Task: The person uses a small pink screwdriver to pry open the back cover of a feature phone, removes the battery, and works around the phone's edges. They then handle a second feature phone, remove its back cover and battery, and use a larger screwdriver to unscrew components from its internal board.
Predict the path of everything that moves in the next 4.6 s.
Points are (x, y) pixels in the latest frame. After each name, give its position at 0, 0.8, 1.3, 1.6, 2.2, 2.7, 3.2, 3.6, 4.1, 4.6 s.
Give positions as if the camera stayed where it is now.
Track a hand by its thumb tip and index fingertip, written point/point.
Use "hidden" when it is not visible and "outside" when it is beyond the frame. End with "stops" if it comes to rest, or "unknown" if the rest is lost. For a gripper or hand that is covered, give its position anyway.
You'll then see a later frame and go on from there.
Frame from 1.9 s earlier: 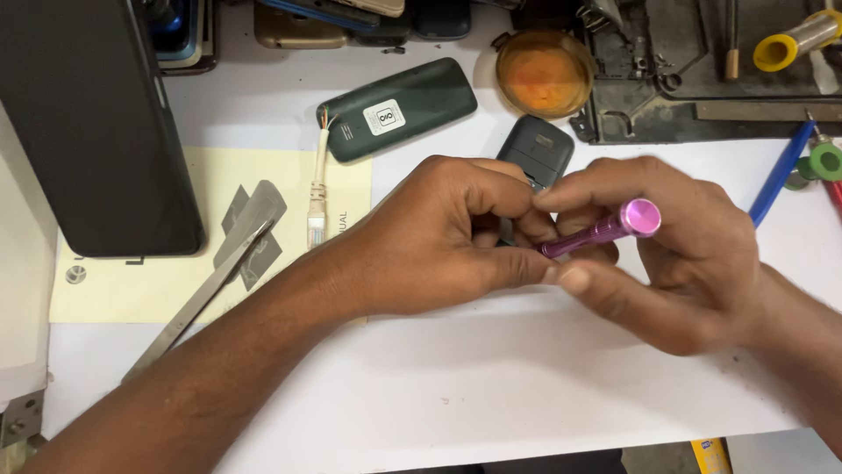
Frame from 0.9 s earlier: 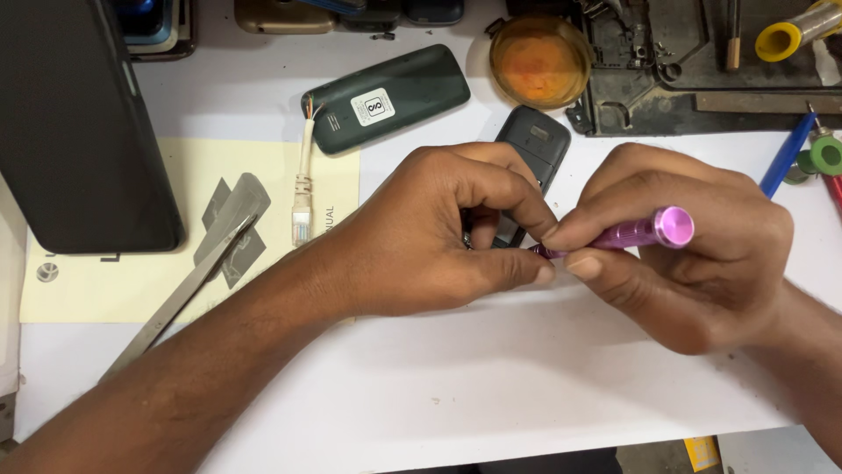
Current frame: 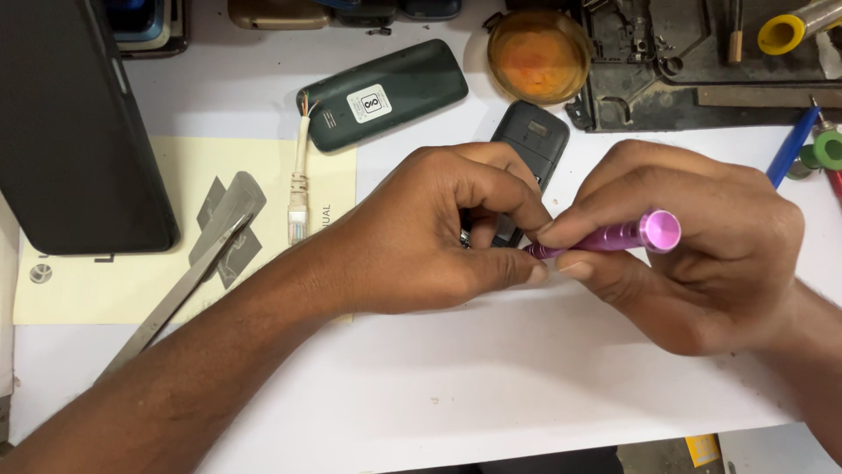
pink precision screwdriver: (605, 238) (605, 236) (619, 241) (607, 230) (612, 235) (602, 224) (602, 229) (585, 241) (706, 85) (661, 124)
black Nokia feature phone: (520, 169) (515, 168) (518, 169) (513, 168) (513, 168) (514, 168) (515, 168) (515, 166) (509, 178) (504, 183)
left hand: (539, 283)/(550, 254) (545, 281)/(544, 253) (549, 281)/(556, 245) (556, 275)/(554, 247) (551, 277)/(550, 249) (552, 273)/(547, 250) (543, 273)/(548, 253) (516, 256)/(527, 252) (529, 234)/(486, 149) (500, 231)/(495, 128)
right hand: (562, 262)/(562, 226) (565, 261)/(554, 225) (544, 263)/(607, 243) (562, 279)/(568, 215) (550, 266)/(570, 231) (560, 263)/(558, 214) (548, 259)/(557, 222) (532, 260)/(555, 230) (760, 18)/(706, 52) (631, 155)/(641, 141)

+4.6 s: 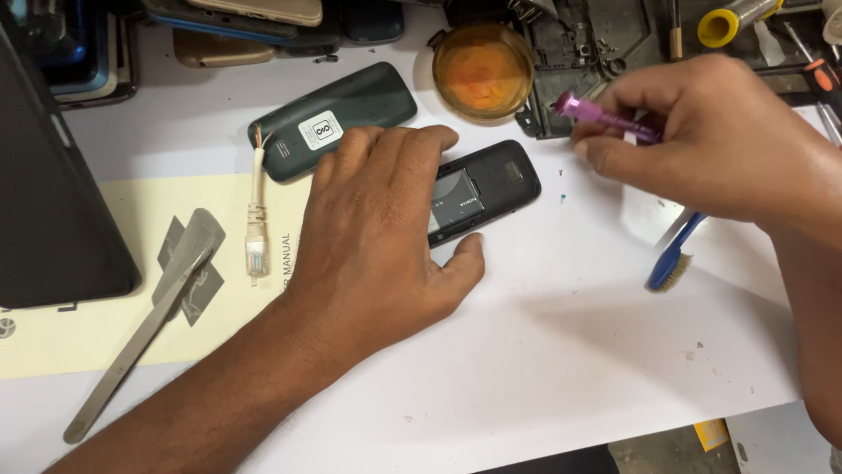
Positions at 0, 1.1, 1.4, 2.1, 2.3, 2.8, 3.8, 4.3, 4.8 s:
pink precision screwdriver: (616, 122) (569, 151) (572, 170) (578, 117) (590, 106) (592, 80) (524, 205) (516, 224) (637, 101)
black Nokia feature phone: (463, 195) (465, 213) (455, 201) (461, 204) (462, 204) (451, 199) (457, 185) (460, 186) (468, 187)
left hand: (465, 241)/(447, 143) (466, 252)/(490, 155) (465, 243)/(473, 146) (468, 242)/(483, 149) (476, 245)/(486, 148) (467, 237)/(445, 143) (451, 235)/(441, 130) (466, 237)/(447, 116) (446, 240)/(444, 144)
right hand: (591, 155)/(600, 140) (554, 179)/(573, 191) (547, 202)/(550, 189) (564, 150)/(562, 136) (567, 137)/(567, 125) (574, 112)/(587, 135) (519, 213)/(501, 193) (523, 214)/(497, 199) (583, 133)/(564, 117)

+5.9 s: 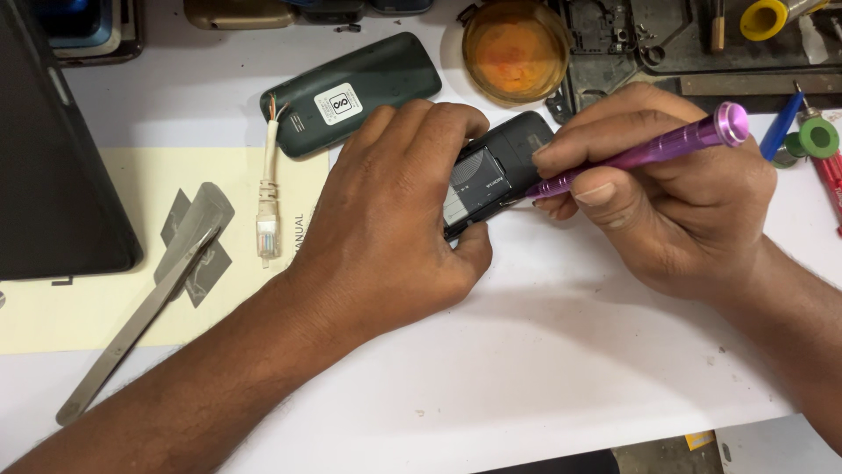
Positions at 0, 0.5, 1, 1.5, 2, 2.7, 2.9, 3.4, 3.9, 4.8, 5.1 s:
pink precision screwdriver: (629, 159) (601, 166) (570, 134) (591, 135) (602, 137) (599, 150) (608, 144) (585, 159) (591, 154) (598, 162) (601, 141)
left hand: (468, 230)/(475, 139) (491, 222)/(490, 144) (533, 200)/(516, 182) (532, 203)/(530, 179) (533, 205)/(536, 177) (534, 207)/(533, 181) (536, 210)/(534, 179) (524, 208)/(523, 183) (524, 210)/(522, 187) (527, 212)/(528, 186) (523, 205)/(533, 181)
right hand: (569, 187)/(554, 155) (527, 204)/(537, 161) (556, 177)/(545, 130) (543, 172)/(565, 137) (544, 175)/(562, 144) (554, 176)/(553, 149) (544, 180)/(570, 152) (547, 191)/(534, 155) (518, 192)/(547, 166) (539, 197)/(545, 166) (529, 193)/(550, 156)

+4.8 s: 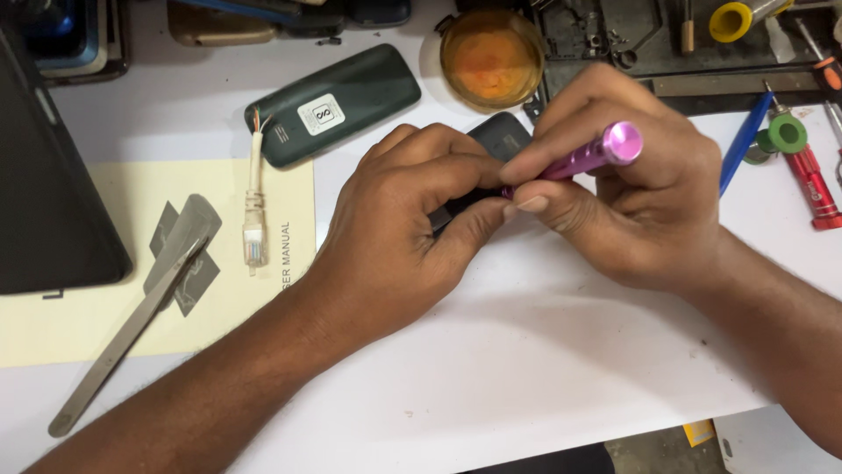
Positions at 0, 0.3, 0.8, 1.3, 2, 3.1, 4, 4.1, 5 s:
pink precision screwdriver: (572, 163) (575, 144) (564, 151) (550, 161) (565, 134) (704, 44) outside outside outside
black Nokia feature phone: (474, 174) (471, 174) (469, 173) (468, 176) (471, 180) (467, 225) (478, 212) stops
left hand: (507, 214)/(508, 188) (503, 207)/(513, 183) (504, 208)/(509, 189) (459, 205)/(499, 168) (427, 183)/(473, 147) (423, 247)/(473, 156) (441, 252)/(468, 160) stops
right hand: (517, 199)/(522, 169) (508, 196)/(527, 159) (490, 191)/(517, 163) (507, 187)/(513, 160) (529, 159)/(536, 136) outside/(706, 32) (640, 32)/(646, 12) (631, 30)/(639, 8) (655, 28)/(655, 10)

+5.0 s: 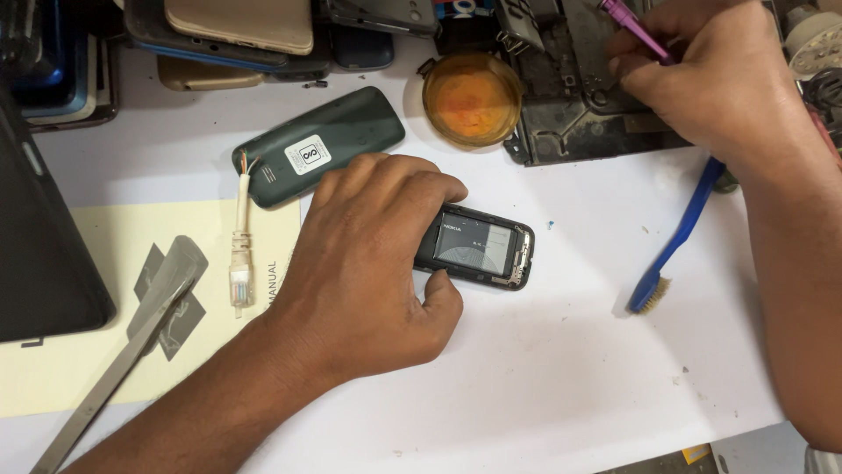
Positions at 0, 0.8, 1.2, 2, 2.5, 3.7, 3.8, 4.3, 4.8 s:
pink precision screwdriver: (641, 33) (604, 40) (593, 39) (590, 86) (577, 173) (491, 255) (493, 253) (551, 146) (579, 176)
black Nokia feature phone: (463, 242) (465, 242) (462, 240) (463, 236) (466, 229) (459, 226) (461, 226) stops
left hand: (430, 280)/(451, 196) (430, 277)/(451, 199) (431, 277)/(449, 196) (431, 274)/(450, 187) (447, 269)/(449, 171) (439, 269)/(451, 156) (437, 268)/(451, 157) (445, 277)/(450, 155) (445, 270)/(449, 164)
right hand: (626, 66)/(625, 50) (597, 63)/(606, 43) (589, 61)/(605, 46) (582, 122)/(585, 111) (552, 204)/(547, 188) (503, 256)/(494, 241) (507, 256)/(499, 241) (524, 176)/(524, 159) (546, 197)/(536, 177)

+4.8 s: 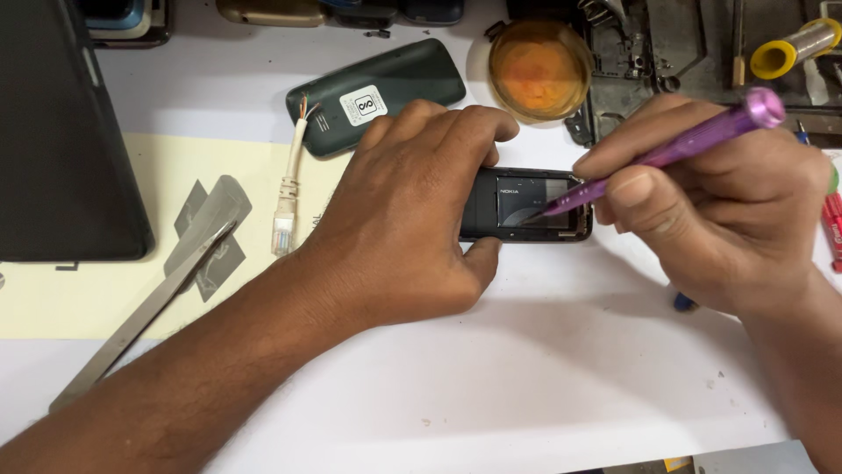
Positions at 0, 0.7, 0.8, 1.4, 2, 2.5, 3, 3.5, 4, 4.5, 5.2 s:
pink precision screwdriver: (654, 159) (640, 169) (635, 171) (638, 174) (653, 175) (722, 112) (719, 147) (707, 170) (700, 176) (716, 168) (697, 183)
tiny screw: (514, 234) (514, 234) (514, 234) (514, 234) (514, 234) (518, 211) (521, 183) (526, 150) (515, 145) (534, 153) (546, 202)
left hand: (484, 246)/(508, 135) (484, 248)/(510, 134) (484, 249)/(510, 133) (478, 248)/(507, 133) (469, 251)/(483, 212) (488, 240)/(488, 247) (514, 137)/(514, 164) (501, 134)/(519, 153) (498, 128)/(508, 151) (505, 141)/(512, 167) (461, 205)/(504, 110)
right hand: (617, 178)/(601, 158) (609, 185)/(594, 171) (602, 188)/(587, 173) (606, 192)/(591, 177) (624, 189)/(605, 179) (728, 129)/(672, 141) (819, 169)/(729, 135) (783, 194)/(722, 131) (725, 205)/(718, 129) (724, 211)/(709, 161) (764, 167)/(713, 148)

